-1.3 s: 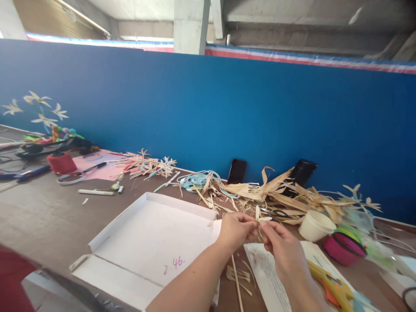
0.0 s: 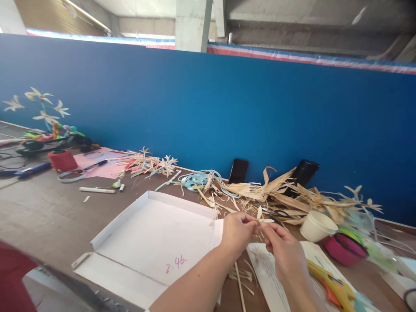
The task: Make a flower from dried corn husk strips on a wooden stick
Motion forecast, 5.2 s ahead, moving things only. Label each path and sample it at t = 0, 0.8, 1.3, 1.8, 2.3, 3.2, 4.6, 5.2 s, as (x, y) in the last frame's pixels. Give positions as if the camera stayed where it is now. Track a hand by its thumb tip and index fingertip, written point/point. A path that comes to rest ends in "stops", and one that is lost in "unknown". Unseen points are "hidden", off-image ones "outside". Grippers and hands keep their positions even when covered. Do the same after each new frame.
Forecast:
right hand: (262, 223)/(261, 227) (263, 224)/(261, 227) (262, 223)/(260, 228) (263, 225)/(261, 226) (262, 224)/(260, 226) (266, 229)/(266, 225) (264, 233)/(260, 230) (270, 258)/(266, 259)

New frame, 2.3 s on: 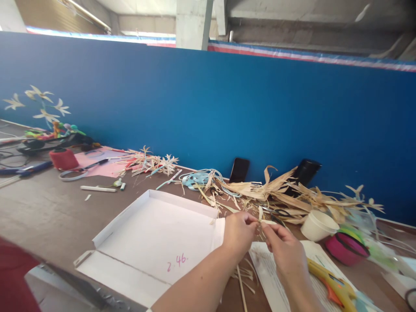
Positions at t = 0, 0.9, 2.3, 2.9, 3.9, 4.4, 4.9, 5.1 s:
small corn husk petal: hidden hidden hidden (261, 253) (259, 251) (262, 248) (280, 233) (277, 229)
left hand: (255, 224)/(259, 224) (259, 219)/(256, 219) (265, 223)/(261, 223) (262, 220)/(257, 219) (262, 220)/(258, 219) (261, 219)/(257, 219) (265, 225)/(260, 225) (268, 227)/(262, 227)
right hand: (264, 223)/(261, 226) (267, 228)/(267, 225) (266, 232)/(261, 229) (271, 257)/(267, 258) (268, 253)/(267, 255) (265, 247)/(269, 251) (284, 234)/(280, 236) (280, 229)/(277, 233)

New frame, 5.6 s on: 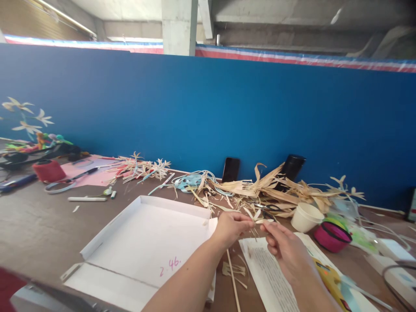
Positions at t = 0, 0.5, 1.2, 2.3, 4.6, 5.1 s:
yellow hot glue gun: (328, 279) (328, 279) (328, 279) (328, 279) hidden (278, 210)
partly made corn husk flower: (254, 217) (254, 216) (255, 217) (256, 217) (252, 213) (240, 201)
left hand: (257, 223)/(253, 224) (258, 224)/(254, 224) (260, 224)/(255, 224) (262, 225)/(255, 225) (252, 219)/(248, 221) (242, 204)/(239, 208)

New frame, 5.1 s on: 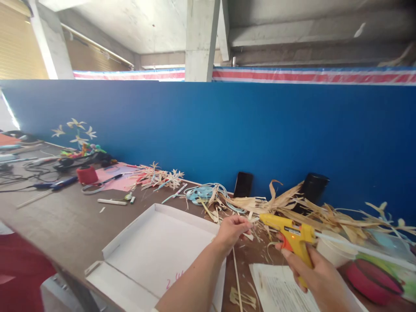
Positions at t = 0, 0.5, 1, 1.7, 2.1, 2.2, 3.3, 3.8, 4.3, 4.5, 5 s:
yellow hot glue gun: (292, 234) (272, 232) (269, 232) (270, 233) (271, 234) (271, 233) (285, 235) (300, 258) (322, 292) stops
partly made corn husk flower: (252, 219) (245, 213) (244, 214) (246, 214) (246, 214) (246, 214) (246, 212) (249, 216) (250, 219) stops
left hand: (253, 224)/(250, 227) (246, 216)/(245, 220) (246, 216)/(244, 219) (247, 217)/(245, 220) (246, 218)/(245, 220) (246, 219)/(245, 220) (247, 217)/(246, 220) (249, 221)/(247, 223) (252, 224)/(249, 226) (249, 222)/(247, 224) (252, 224)/(249, 226)
right hand: (284, 245)/(280, 238) (267, 245)/(266, 241) (265, 243)/(264, 241) (266, 244)/(266, 244) (265, 244)/(266, 245) (265, 244)/(265, 245) (278, 246)/(280, 247) unknown

